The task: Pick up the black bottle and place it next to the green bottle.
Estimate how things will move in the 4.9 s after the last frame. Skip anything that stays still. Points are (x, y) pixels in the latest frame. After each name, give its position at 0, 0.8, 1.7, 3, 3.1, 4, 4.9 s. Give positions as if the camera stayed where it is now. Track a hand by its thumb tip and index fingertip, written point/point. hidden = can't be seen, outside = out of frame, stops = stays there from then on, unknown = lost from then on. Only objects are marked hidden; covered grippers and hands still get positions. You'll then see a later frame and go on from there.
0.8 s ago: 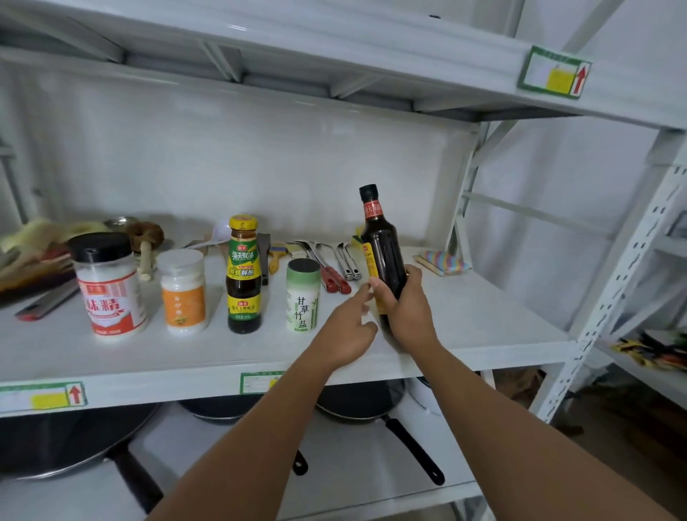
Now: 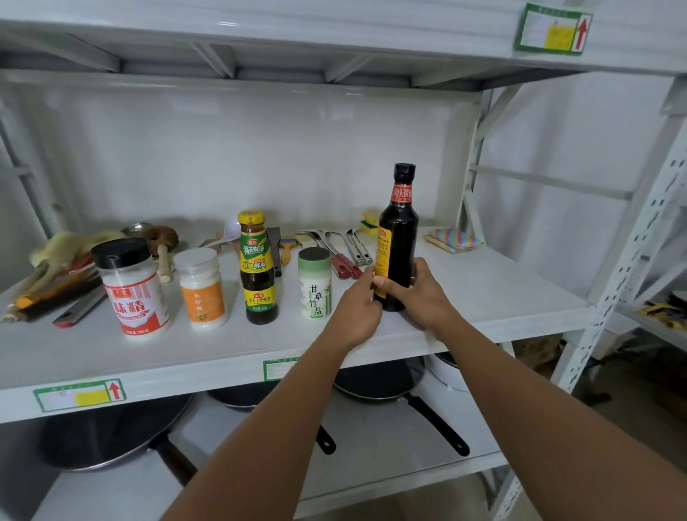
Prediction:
black soy sauce bottle with yellow label: (396, 241) (383, 241) (380, 237) (375, 238) stops
left hand: (373, 301)/(384, 260) (377, 290)/(383, 267) (374, 291)/(369, 265) (382, 300)/(370, 268) (381, 299)/(370, 269) (377, 305)/(370, 277) (375, 309)/(368, 280)
right hand: (377, 277)/(396, 262) (366, 292)/(386, 270) (365, 292)/(387, 264) (363, 304)/(379, 276) (362, 305)/(377, 276) (365, 308)/(365, 281) (359, 308)/(367, 278)

